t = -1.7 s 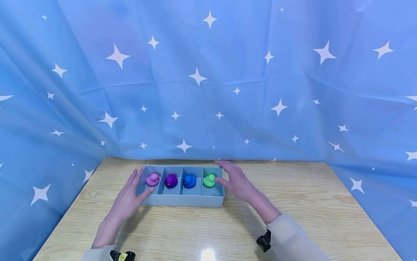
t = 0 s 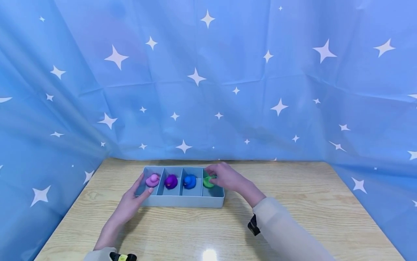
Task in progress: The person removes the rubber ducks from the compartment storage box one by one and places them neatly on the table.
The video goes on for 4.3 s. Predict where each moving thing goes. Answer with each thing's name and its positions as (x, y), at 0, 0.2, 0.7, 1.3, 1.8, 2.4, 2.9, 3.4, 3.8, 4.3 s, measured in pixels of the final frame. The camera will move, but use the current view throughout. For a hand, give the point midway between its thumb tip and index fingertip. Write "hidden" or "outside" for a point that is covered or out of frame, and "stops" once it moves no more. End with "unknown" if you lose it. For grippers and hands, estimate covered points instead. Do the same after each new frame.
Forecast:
green rubber duck: (208, 182) (208, 182) (211, 182) (210, 182) (209, 183) (209, 184) (209, 185) (209, 180) (215, 175) (227, 172)
right hand: (212, 177) (213, 177) (218, 180) (214, 178) (217, 180) (214, 184) (211, 184) (212, 179) (218, 175) (232, 172)

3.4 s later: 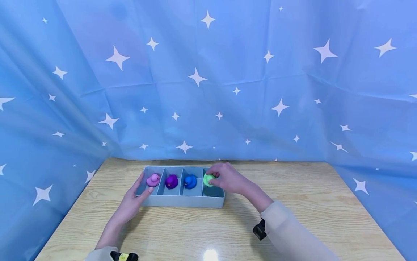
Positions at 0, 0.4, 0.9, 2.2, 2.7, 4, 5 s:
green rubber duck: (209, 180) (215, 175) (227, 173) (241, 187) stops
right hand: (212, 179) (218, 175) (232, 172) (245, 185) (245, 187) (242, 174) (221, 173)

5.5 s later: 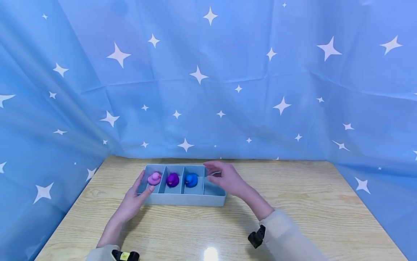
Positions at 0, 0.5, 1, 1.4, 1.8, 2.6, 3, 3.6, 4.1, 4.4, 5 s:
right hand: (210, 171) (195, 174) (194, 175) (192, 177) (191, 177) (191, 178) (191, 180) (191, 182) (190, 183) (191, 182) (191, 179)

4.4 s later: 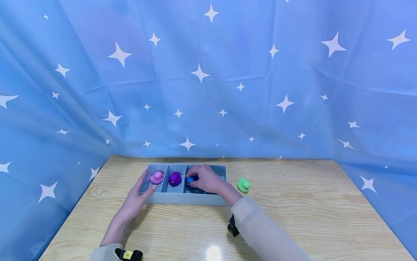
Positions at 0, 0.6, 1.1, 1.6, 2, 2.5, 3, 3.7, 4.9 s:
blue rubber duck: (192, 181) (192, 178) (204, 171) (216, 173) (226, 172) (237, 172) (245, 174) (255, 176) (258, 183)
right hand: (193, 181) (193, 178) (207, 168) (220, 171) (229, 170) (240, 170) (248, 171) (259, 174) (262, 181)

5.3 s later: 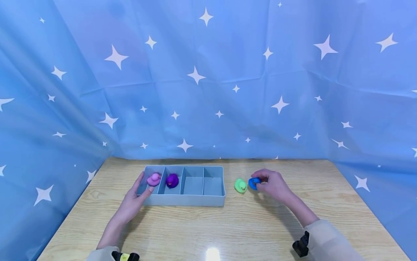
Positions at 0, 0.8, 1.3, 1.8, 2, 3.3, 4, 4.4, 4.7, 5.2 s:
right hand: (259, 182) (260, 183) (261, 186) (262, 185) (262, 185) (259, 177) (242, 169) (224, 169) (207, 171) (188, 173)

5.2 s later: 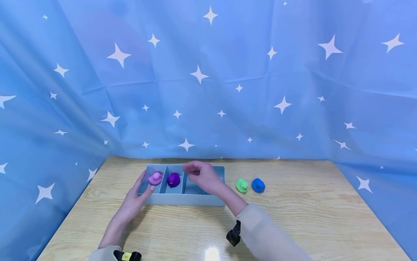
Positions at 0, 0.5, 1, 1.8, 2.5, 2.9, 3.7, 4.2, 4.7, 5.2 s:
purple rubber duck: (173, 180) (173, 180) (173, 180) (173, 180) (172, 180) (171, 182) (170, 183) (169, 181) (176, 178) (187, 177)
right hand: (190, 173) (179, 174) (174, 177) (174, 179) (174, 179) (173, 181) (171, 183) (170, 180) (178, 176) (191, 176)

